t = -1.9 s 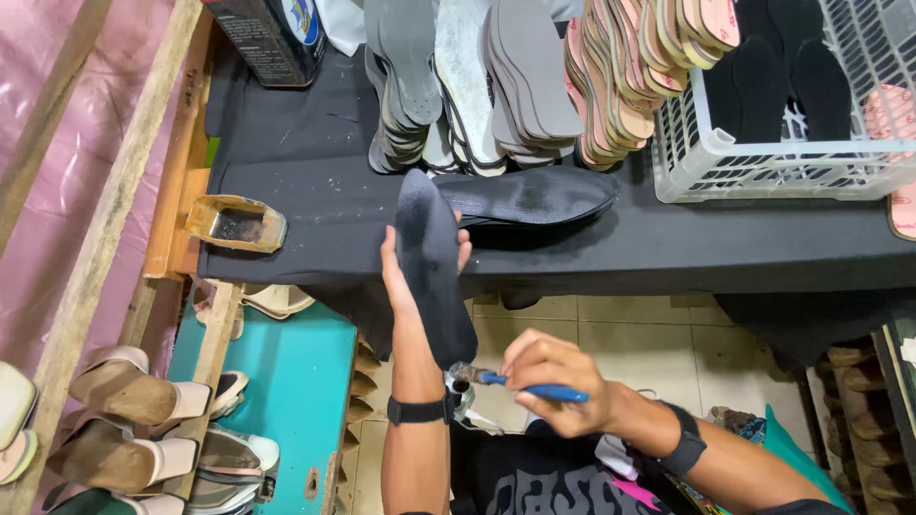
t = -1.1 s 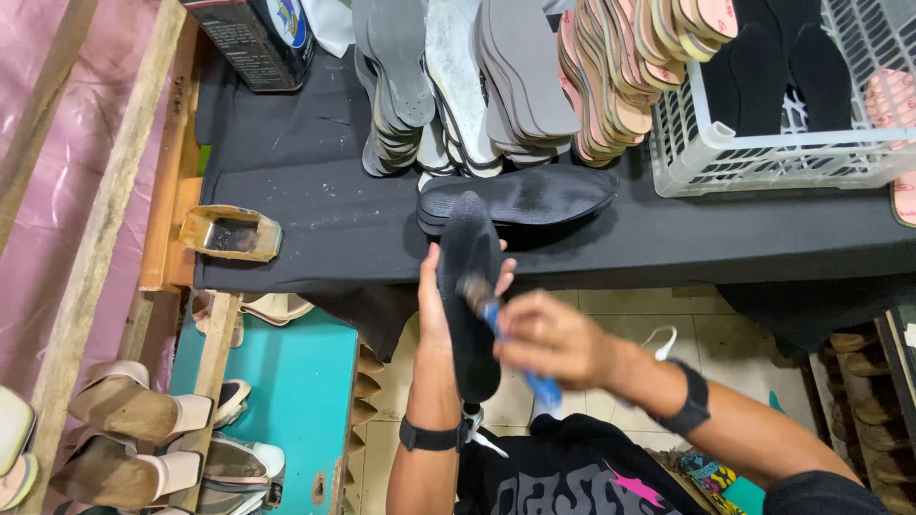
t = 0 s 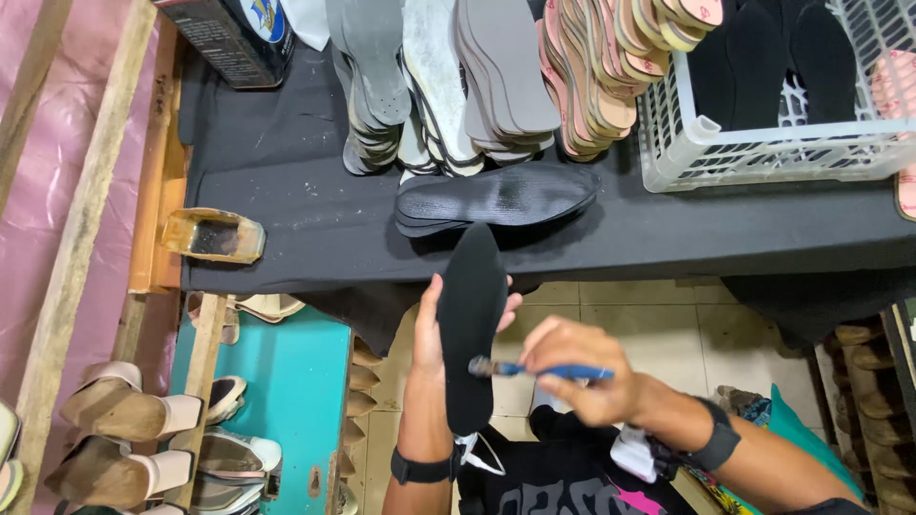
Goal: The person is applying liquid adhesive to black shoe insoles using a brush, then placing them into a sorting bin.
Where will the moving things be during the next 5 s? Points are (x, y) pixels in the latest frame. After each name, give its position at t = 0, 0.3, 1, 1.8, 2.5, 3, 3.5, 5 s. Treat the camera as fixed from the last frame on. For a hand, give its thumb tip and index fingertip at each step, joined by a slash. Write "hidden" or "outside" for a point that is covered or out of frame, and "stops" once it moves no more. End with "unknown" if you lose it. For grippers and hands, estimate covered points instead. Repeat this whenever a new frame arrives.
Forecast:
blue-handled glue brush: (541, 369) (576, 290) (484, 339) (430, 395) (392, 368) (399, 371) (327, 422) (281, 454)
black insole: (471, 326) (480, 341) (428, 361) (376, 391) (386, 378) (371, 378) (366, 362) (262, 350)
left hand: (432, 276)/(487, 264) (443, 291)/(495, 280) (402, 310)/(452, 301) (354, 333)/(404, 333) (358, 322)/(403, 318) (349, 323)/(394, 319) (327, 311)/(381, 309) (205, 319)/(246, 289)
right hand: (536, 390)/(534, 380) (566, 298)/(567, 287) (479, 348)/(475, 338) (415, 413)/(411, 405) (388, 379)/(378, 372) (394, 377)/(391, 370) (325, 449)/(309, 435) (282, 476)/(269, 465)

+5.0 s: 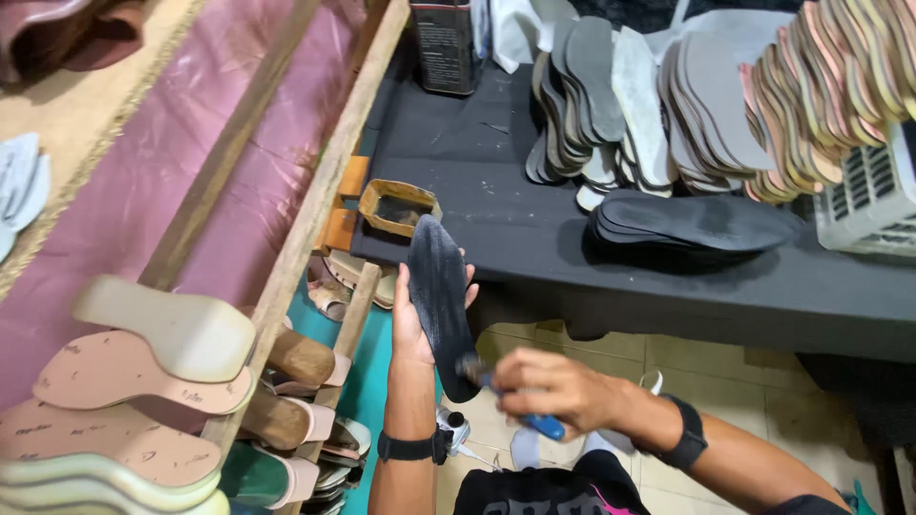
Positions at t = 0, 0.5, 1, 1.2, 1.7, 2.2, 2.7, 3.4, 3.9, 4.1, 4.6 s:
blue-handled glue brush: (510, 396) (484, 224) (414, 211) stops
black insole: (442, 308) (404, 349) (376, 380) (387, 372) (545, 304) outside outside outside outside (910, 68) (898, 73)
left hand: (400, 266)/(441, 247) (365, 311)/(405, 289) (351, 341)/(387, 319) (360, 333)/(397, 312) (485, 266)/(534, 261) (770, 256)/(821, 279) outside outside (905, 132)/(901, 125) (871, 138)/(867, 130) (883, 137)/(875, 137)
right hand: (509, 418)/(504, 402) (478, 220)/(476, 211) (420, 239)/(393, 217) (430, 255)/(396, 227) (582, 300)/(574, 286) (843, 331)/(832, 311) outside outside outside (844, 71)/(841, 67) (811, 92)/(803, 98)

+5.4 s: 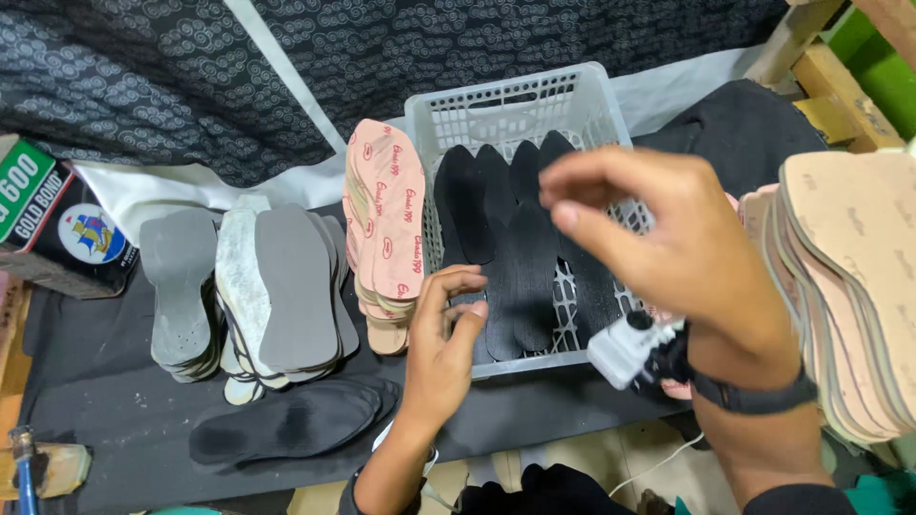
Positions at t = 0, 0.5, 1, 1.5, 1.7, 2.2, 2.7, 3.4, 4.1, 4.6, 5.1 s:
blue-handled glue brush: (26, 478) (26, 478) (26, 478) (26, 478) (26, 478) (26, 478) (26, 478) outside outside outside outside
black insole: (289, 425) (289, 425) (289, 425) (289, 425) (289, 425) (280, 428) (225, 434) outside outside outside outside
left hand: (479, 306)/(477, 279) (371, 381)/(373, 356) (162, 495)/(174, 477) (113, 502)/(127, 489) (122, 493)/(134, 479) (178, 457)/(177, 428) (76, 486)/(108, 447) outside outside outside outside
right hand: (562, 214)/(555, 182) (517, 365)/(508, 335) (338, 456)/(334, 432) (308, 474)/(324, 416) (298, 470)/(299, 413) (314, 471)/(331, 397) (213, 435)/(221, 409) outside outside outside outside

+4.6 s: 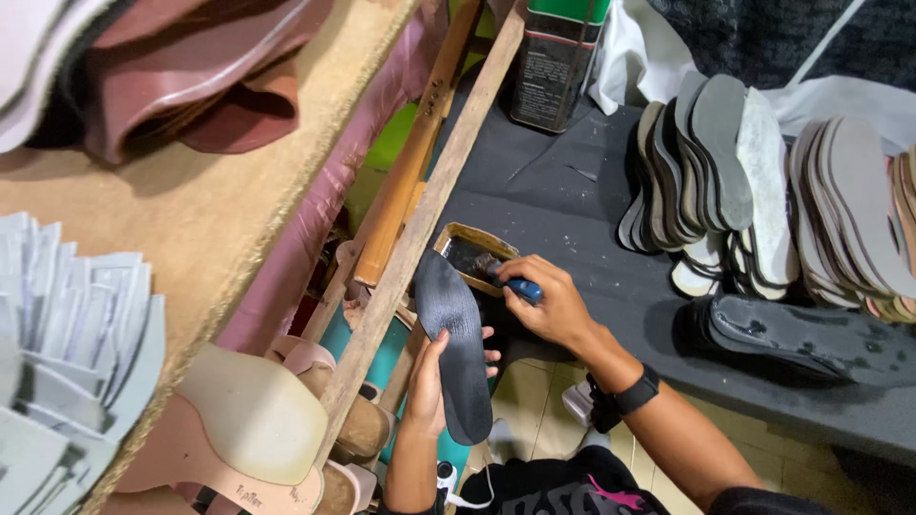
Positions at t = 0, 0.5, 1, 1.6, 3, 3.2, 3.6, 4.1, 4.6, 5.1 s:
blue-handled glue brush: (508, 279) (513, 274) (530, 273) (588, 273) (584, 319) (579, 342) (604, 337) (586, 391) (566, 417) (605, 400)
black insole: (457, 345) (457, 341) (465, 338) (497, 335) (521, 363) (515, 372) (520, 371) (506, 365) (506, 347) (534, 325)
left hand: (443, 333)/(470, 320) (439, 326)/(472, 315) (430, 322)/(485, 312) (481, 316)/(528, 308) (481, 335)/(559, 343) (481, 337)/(555, 344) (506, 334)/(563, 346) (478, 325)/(556, 337) (490, 306)/(551, 313) (526, 277)/(591, 292)
right hand: (507, 293)/(506, 277) (512, 280)/(512, 269) (527, 282)/(527, 272) (596, 282)/(601, 268) (586, 336)/(590, 324) (584, 368)/(584, 352) (601, 352)/(610, 340) (593, 410)/(591, 399) (575, 448)/(568, 428) (618, 427)/(615, 408)

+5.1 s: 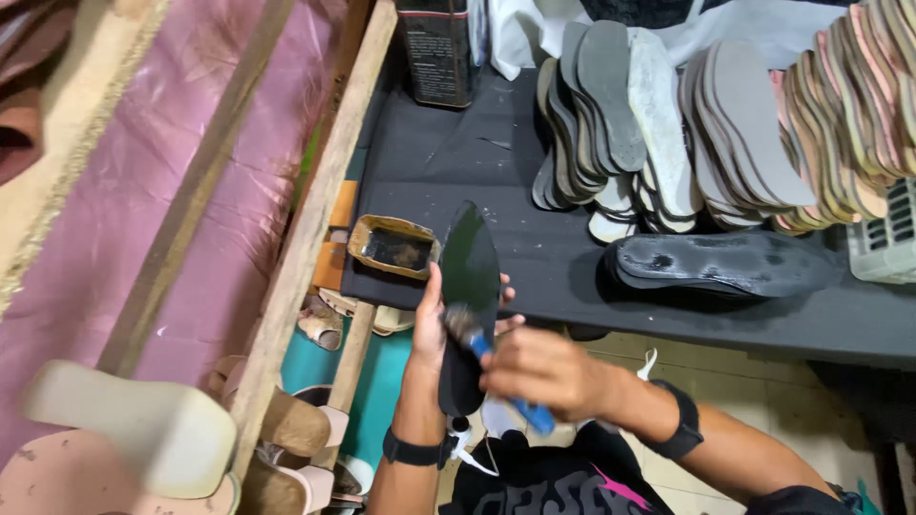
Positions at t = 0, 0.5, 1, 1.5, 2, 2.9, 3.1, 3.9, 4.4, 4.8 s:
blue-handled glue brush: (497, 368) (587, 333) (703, 245) (683, 372) (696, 303) (697, 383) (721, 344) (683, 386) (714, 336) (636, 482)
black insole: (467, 308) (529, 284) (582, 290) (577, 305) (588, 327) (585, 337) (587, 337) (583, 317) (593, 336) (550, 332)
left hand: (426, 263)/(490, 266) (484, 238)/(557, 238) (537, 245)/(606, 239) (530, 266)/(598, 260) (553, 290)/(603, 291) (544, 297)/(596, 289) (546, 296)/(609, 295) (539, 275)/(603, 269) (552, 291)/(624, 295) (513, 287)/(582, 288)
right hand: (502, 392)/(491, 374) (578, 353)/(583, 339) (686, 259)/(704, 246) (677, 397)/(675, 379) (688, 334)/(694, 311) (685, 399)/(697, 388) (700, 358)/(715, 349) (685, 405)/(684, 392) (707, 337)/(699, 335) (630, 503)/(629, 489)

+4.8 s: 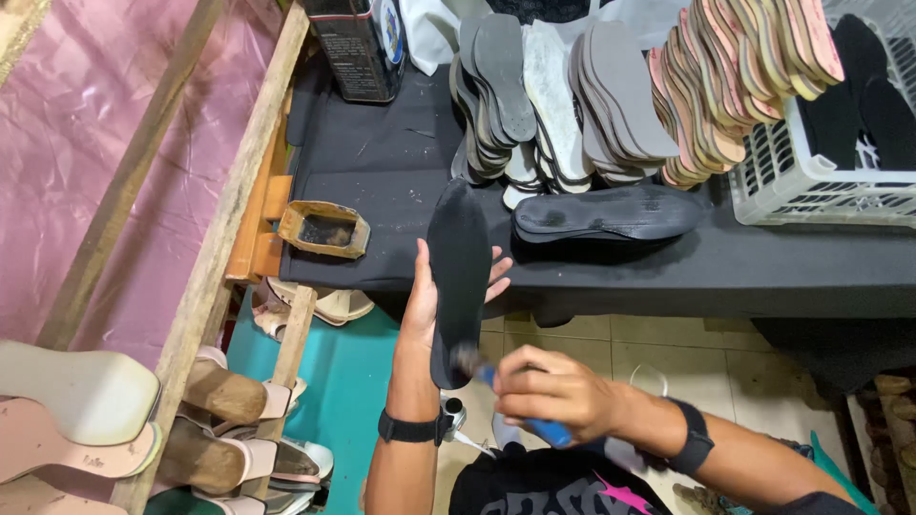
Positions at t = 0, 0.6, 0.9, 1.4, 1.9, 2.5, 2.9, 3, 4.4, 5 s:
blue-handled glue brush: (510, 392) (505, 419) (533, 347) (498, 409) (481, 342) (477, 381) (508, 340) (505, 337) (531, 399) (541, 256)
black insole: (458, 282) (453, 285) (460, 289) (433, 271) (454, 280) (460, 287) (464, 280) (464, 281) (432, 276) (479, 320)
left hand: (417, 241)/(485, 239) (411, 242)/(482, 242) (418, 245)/(489, 247) (383, 234)/(449, 221) (415, 237)/(476, 238) (422, 240)/(482, 242) (425, 237)/(485, 236) (425, 237)/(486, 236) (387, 235)/(453, 229) (449, 268)/(514, 279)
right hand: (507, 412)/(501, 397) (499, 439)/(500, 425) (521, 358)/(527, 345) (485, 421)/(487, 410) (478, 361)/(477, 348) (471, 394)/(471, 385) (498, 349)/(499, 342) (498, 341)/(499, 333) (529, 401)/(523, 398) (527, 266)/(534, 257)

